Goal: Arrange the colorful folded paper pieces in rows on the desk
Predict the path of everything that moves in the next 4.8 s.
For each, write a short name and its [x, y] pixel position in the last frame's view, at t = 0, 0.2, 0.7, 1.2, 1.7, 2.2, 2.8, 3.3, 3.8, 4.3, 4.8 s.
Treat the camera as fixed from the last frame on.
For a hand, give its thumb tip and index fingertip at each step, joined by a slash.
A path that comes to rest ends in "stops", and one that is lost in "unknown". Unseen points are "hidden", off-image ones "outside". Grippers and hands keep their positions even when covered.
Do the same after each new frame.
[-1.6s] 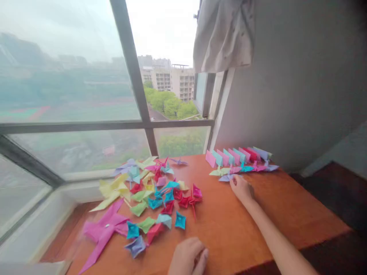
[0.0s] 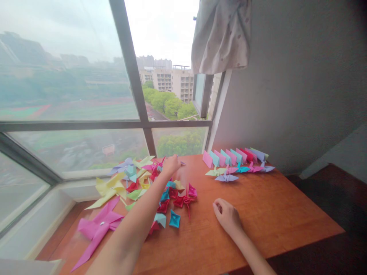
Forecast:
lavender paper crane: [182, 163] [182, 163] [183, 159] [197, 200] [202, 227] [201, 233] [204, 223] [245, 184] [240, 177] stops
left hand: [180, 162]/[178, 159] [180, 162]/[177, 159] [182, 159]/[180, 159] [192, 194]/[193, 196] [198, 233]/[197, 222] [197, 244]/[195, 255] [200, 243]/[198, 255] [199, 249]/[197, 259] [198, 249]/[196, 260] [199, 250]/[198, 260] [174, 215]/[176, 214]
right hand: [215, 205]/[216, 210] [215, 204]/[216, 209] [215, 204]/[215, 208] [218, 201]/[217, 207] [206, 216]/[205, 225] [213, 217]/[214, 223] [213, 228]/[212, 233] [250, 189]/[251, 193] [243, 181]/[244, 184] [243, 184]/[243, 187] [215, 208]/[216, 213]

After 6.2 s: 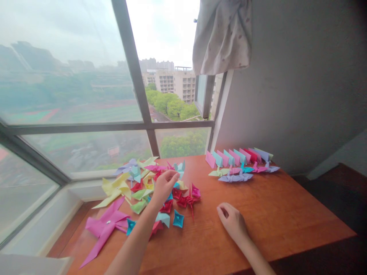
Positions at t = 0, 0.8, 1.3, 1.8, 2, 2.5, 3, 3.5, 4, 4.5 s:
light blue paper crane: [180, 169] [205, 230] [200, 227] [236, 205] [262, 189] [260, 177] [257, 175] stops
pink paper crane: [167, 168] [167, 168] [167, 168] [167, 168] [167, 168] [167, 168] [167, 168] [167, 168] [167, 168] [175, 166]
left hand: [179, 175]/[179, 178] [203, 242]/[201, 251] [197, 237]/[197, 245] [207, 249]/[207, 257] [207, 248]/[207, 258] [206, 251]/[206, 259] [206, 252]/[205, 261] [203, 238]/[206, 239] [176, 171]/[173, 165] [177, 168]/[177, 165]
right hand: [219, 207]/[219, 213] [210, 221]/[210, 220] [222, 221]/[219, 225] [240, 212]/[242, 218] [265, 194]/[268, 200] [261, 180]/[261, 181] [258, 178]/[258, 177] [237, 194]/[238, 196] [223, 206]/[224, 208] [225, 206]/[224, 209]

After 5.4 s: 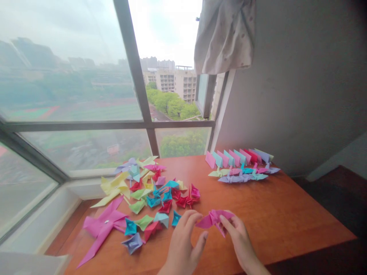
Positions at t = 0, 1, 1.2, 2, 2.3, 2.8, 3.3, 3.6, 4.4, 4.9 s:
pink paper crane: [214, 219] [208, 231] [210, 231] [275, 182] [273, 176] stops
pink paper crane: [153, 167] [153, 167] [153, 167] [153, 167] [153, 167] [153, 167] [153, 167] [153, 167] [158, 163] [203, 203]
left hand: [203, 232]/[204, 220] [206, 242]/[205, 251] [209, 242]/[207, 253] [208, 255]/[207, 264] [206, 255]/[207, 264] [205, 257]/[207, 263] [190, 230]/[195, 231] [155, 179]/[157, 178] [157, 164]/[158, 164] [201, 216]/[205, 213]
right hand: [220, 215]/[216, 218] [216, 245]/[214, 239] [216, 242]/[214, 244] [280, 187]/[280, 186] [274, 181]/[275, 180] [274, 180]/[276, 179] [239, 198]/[238, 199] [219, 211]/[218, 213] [217, 213]/[216, 215] [222, 209]/[215, 205]

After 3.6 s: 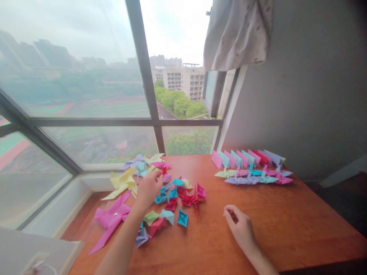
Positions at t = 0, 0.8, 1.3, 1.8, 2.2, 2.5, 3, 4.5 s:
pink paper crane: [161, 165] [164, 161] [209, 203] [214, 221] [210, 228] [214, 233] [214, 238] [235, 189]
left hand: [162, 176]/[163, 175] [163, 161]/[164, 161] [207, 216]/[211, 213] [214, 240]/[219, 237] [206, 241]/[213, 241] [208, 249]/[215, 242] [208, 243]/[206, 251] [208, 247]/[207, 255]
right hand: [225, 212]/[224, 213] [223, 214]/[221, 216] [229, 210]/[221, 206] [226, 222]/[218, 222] [218, 227]/[212, 228] [214, 227]/[215, 231] [223, 227]/[221, 221] [237, 192]/[239, 195]

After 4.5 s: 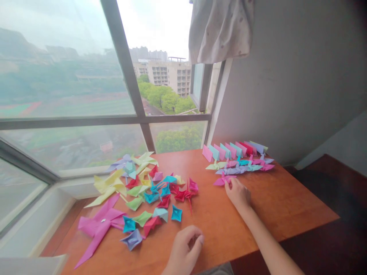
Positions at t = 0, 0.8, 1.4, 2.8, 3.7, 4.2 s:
red paper crane: [187, 195] [187, 195] [189, 197] [204, 229] [206, 217] [244, 184]
left hand: [202, 238]/[202, 246] [202, 239]/[203, 245] [197, 229]/[200, 230] [200, 240]/[199, 247] [199, 235]/[198, 246] [200, 234]/[199, 246]
right hand: [227, 182]/[229, 185] [217, 198]/[219, 203] [200, 208]/[200, 213] [211, 221]/[210, 216] [212, 223]/[210, 223] [247, 189]/[248, 192]

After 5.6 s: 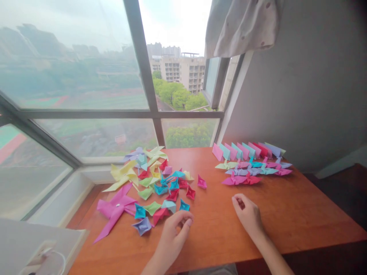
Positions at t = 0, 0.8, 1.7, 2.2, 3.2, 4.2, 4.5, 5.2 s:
teal paper crane: [165, 181] [165, 181] [166, 181] [183, 192] [210, 231] [228, 206] [269, 191] [266, 178]
left hand: [191, 221]/[194, 224] [158, 207]/[159, 202] [170, 188]/[170, 188] [178, 205]/[181, 203] [207, 241]/[208, 249] [205, 229]/[203, 241] stops
right hand: [233, 199]/[233, 202] [217, 211]/[217, 215] [217, 211]/[217, 215] [216, 209]/[216, 214] [217, 217]/[216, 218] [233, 213]/[232, 218] [272, 198]/[272, 199] [267, 183]/[267, 185]

